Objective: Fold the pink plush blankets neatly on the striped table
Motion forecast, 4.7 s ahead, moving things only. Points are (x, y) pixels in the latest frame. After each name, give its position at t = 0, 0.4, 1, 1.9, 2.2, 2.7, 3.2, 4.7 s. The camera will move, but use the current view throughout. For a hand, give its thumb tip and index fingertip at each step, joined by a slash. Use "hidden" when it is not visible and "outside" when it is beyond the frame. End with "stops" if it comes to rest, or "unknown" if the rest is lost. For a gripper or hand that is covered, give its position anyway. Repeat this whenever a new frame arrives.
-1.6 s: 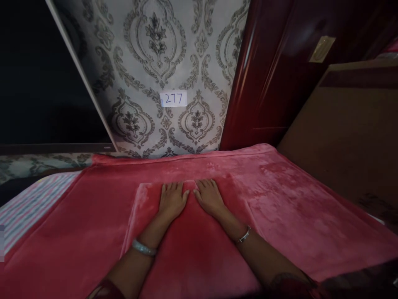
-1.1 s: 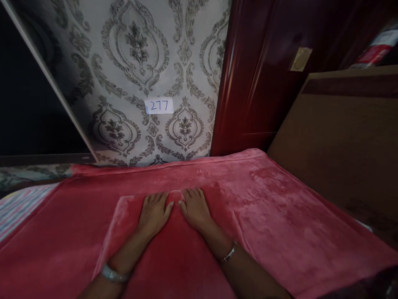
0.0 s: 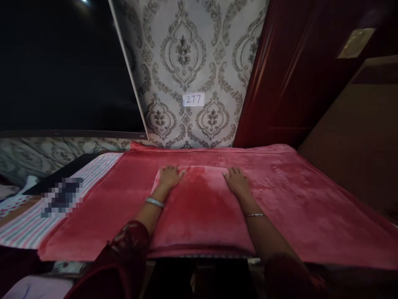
folded pink plush blanket: (200, 204) (200, 204) (200, 204) (202, 203) (202, 204) (201, 203) (201, 201) (199, 196)
left hand: (184, 171)/(178, 169) (169, 173)/(161, 166) (202, 220)/(201, 201) (151, 243)/(152, 212) (139, 240)/(151, 211) (137, 234)/(151, 210) (141, 226)/(150, 210) (152, 195)/(155, 194)
right hand: (225, 173)/(227, 169) (241, 181)/(244, 173) (210, 213)/(208, 198) (252, 243)/(254, 214) (259, 245)/(255, 216) (266, 244)/(255, 214) (264, 232)/(251, 213) (252, 202)/(246, 195)

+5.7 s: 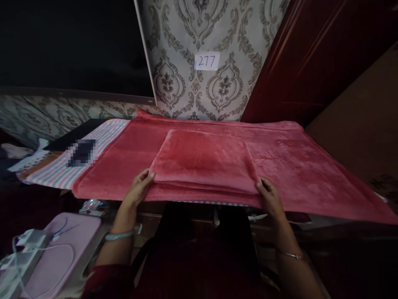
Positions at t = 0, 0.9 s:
right hand: (255, 182)/(252, 178) (249, 189)/(251, 185)

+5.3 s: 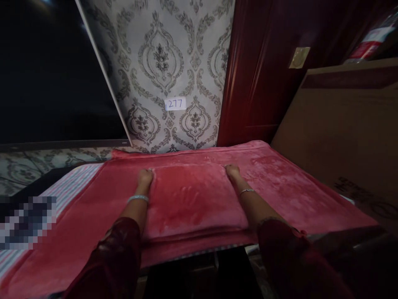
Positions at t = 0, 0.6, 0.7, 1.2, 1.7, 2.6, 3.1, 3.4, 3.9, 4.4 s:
left hand: (150, 169)/(150, 172) (176, 193)/(172, 179) (176, 193)/(173, 179) (179, 199)/(177, 184) (189, 219)/(187, 200) (194, 229)/(196, 212) (198, 235)/(202, 219) (197, 236)/(202, 219) (195, 237)/(199, 218) (184, 240)/(188, 219)

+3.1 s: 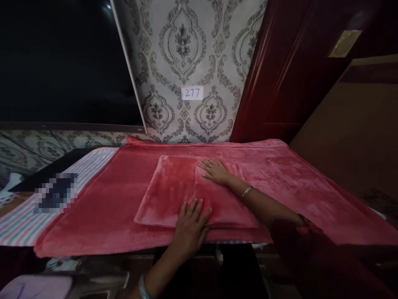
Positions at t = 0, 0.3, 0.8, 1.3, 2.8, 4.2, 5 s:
left hand: (206, 225)/(211, 210) (205, 226)/(211, 210) (204, 226)/(209, 209) (192, 227)/(198, 208) (181, 228)/(183, 206) (226, 186)/(232, 180) (217, 164)/(218, 159)
right hand: (201, 176)/(197, 166) (201, 174)/(198, 165) (201, 173)/(198, 163) (180, 189)/(173, 178) (163, 176)/(159, 168) (207, 209)/(200, 192) (208, 206)/(202, 191)

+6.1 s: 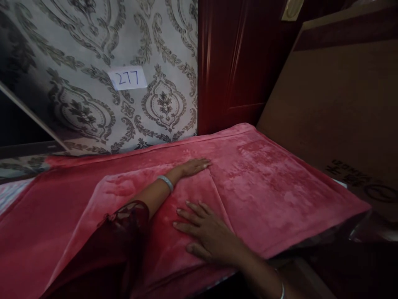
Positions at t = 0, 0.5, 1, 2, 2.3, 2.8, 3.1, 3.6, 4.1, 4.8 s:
left hand: (207, 167)/(212, 165) (207, 167)/(207, 160) (176, 202)/(187, 189) (170, 179)/(172, 168) (155, 199)/(167, 187) (144, 208)/(150, 187) (134, 186)/(139, 177) (126, 187)/(124, 174) (124, 257)/(111, 230) (131, 261)/(121, 234)
right hand: (183, 252)/(172, 226) (184, 250)/(173, 226) (157, 254)/(144, 237) (156, 253)/(143, 238) (145, 263)/(132, 243) (119, 287)/(107, 265) (119, 288)/(106, 264) (119, 285)/(107, 263) (120, 242)/(107, 242) (126, 193)/(124, 183)

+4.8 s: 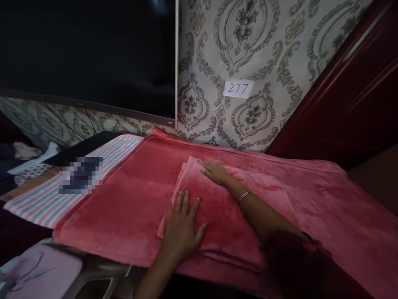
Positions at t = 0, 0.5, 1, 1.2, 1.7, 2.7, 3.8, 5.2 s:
left hand: (202, 223)/(199, 199) (199, 218)/(196, 197) (254, 262)/(258, 232) (245, 259)/(257, 234) (241, 254)/(254, 233) (288, 288)/(303, 259) (289, 290)/(298, 261) (284, 297)/(298, 264)
right hand: (200, 171)/(197, 162) (206, 180)/(203, 169) (231, 198)/(223, 184) (229, 187)/(223, 174) (231, 173)/(227, 165) (254, 186)/(248, 174) (256, 206)/(245, 190) (232, 240)/(219, 220)

